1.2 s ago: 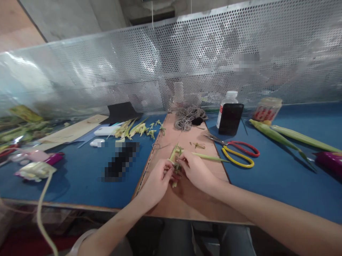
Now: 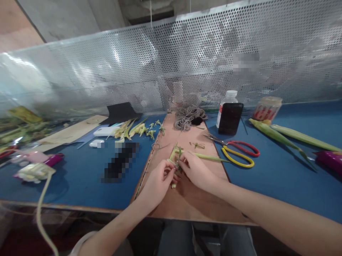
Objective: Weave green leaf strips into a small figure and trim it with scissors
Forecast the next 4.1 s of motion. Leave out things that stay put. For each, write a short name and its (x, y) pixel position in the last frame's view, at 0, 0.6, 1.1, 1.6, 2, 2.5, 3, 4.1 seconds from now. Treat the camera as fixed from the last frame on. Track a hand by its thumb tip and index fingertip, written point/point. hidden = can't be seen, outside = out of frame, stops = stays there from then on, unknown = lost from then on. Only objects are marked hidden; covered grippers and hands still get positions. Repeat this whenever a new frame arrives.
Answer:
right hand: (182, 162)/(183, 166) (181, 162)/(182, 168) (178, 166)/(179, 171) (176, 167)/(179, 171) (173, 166)/(175, 170) (182, 166)/(178, 169) (183, 168)/(185, 171) (178, 172)/(177, 174)

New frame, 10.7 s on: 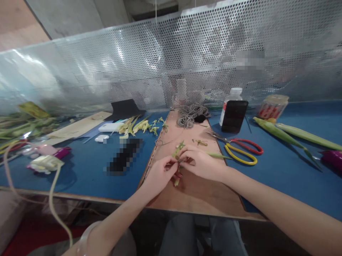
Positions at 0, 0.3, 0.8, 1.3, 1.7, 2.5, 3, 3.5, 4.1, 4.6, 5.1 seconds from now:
left hand: (180, 163)/(181, 165) (179, 163)/(179, 165) (179, 162)/(179, 163) (179, 162)/(179, 164) (178, 162)/(178, 164) (179, 163)/(179, 165) (179, 162)/(179, 164) (178, 163)/(178, 162) (176, 164)/(176, 165) (173, 168)/(175, 165) (173, 168)/(174, 167)
right hand: (182, 162)/(181, 164) (186, 162)/(185, 166) (185, 165)/(182, 171) (184, 165)/(182, 169) stops

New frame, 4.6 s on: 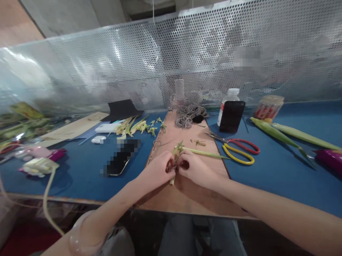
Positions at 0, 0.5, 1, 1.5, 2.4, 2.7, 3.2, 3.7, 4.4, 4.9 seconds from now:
left hand: (171, 168)/(173, 166) (171, 168)/(172, 168) (170, 168)/(172, 170) (173, 166)/(176, 166) (173, 164)/(174, 167) (175, 163)/(174, 166) (173, 163)/(173, 166) (171, 164)/(172, 166) (170, 159)/(169, 163) (168, 157)/(168, 161)
right hand: (182, 168)/(179, 168) (182, 168)/(180, 169) (181, 169)/(179, 170) (181, 169)/(179, 170) (180, 168)/(179, 170) (180, 166)/(177, 169) (180, 171)/(175, 174) (175, 166)/(175, 170) (179, 170)/(180, 173) (183, 171)/(182, 175)

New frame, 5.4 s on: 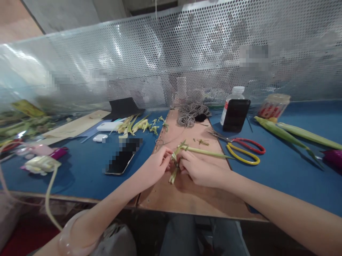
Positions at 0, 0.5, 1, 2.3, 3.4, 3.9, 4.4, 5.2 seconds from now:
left hand: (172, 157)/(175, 156) (174, 166)/(176, 165) (174, 166)/(177, 166) (176, 168)/(177, 169) stops
right hand: (185, 169)/(183, 173) (183, 169)/(183, 172) (183, 177)/(184, 169) (189, 169)/(180, 166) (184, 165)/(181, 167) (189, 163)/(182, 162) (188, 159)/(180, 158) (184, 168)/(188, 168)

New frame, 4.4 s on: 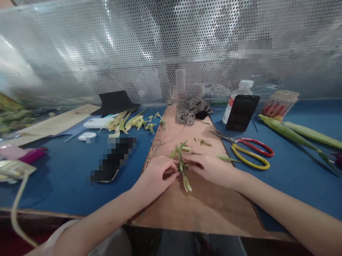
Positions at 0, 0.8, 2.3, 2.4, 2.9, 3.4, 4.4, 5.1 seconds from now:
right hand: (190, 164)/(181, 162) (185, 174)/(190, 174) (192, 171)/(193, 175) (192, 171)/(191, 176) (193, 169)/(190, 175) (191, 172)/(191, 176) (192, 168)/(191, 174) (192, 168)/(188, 172)

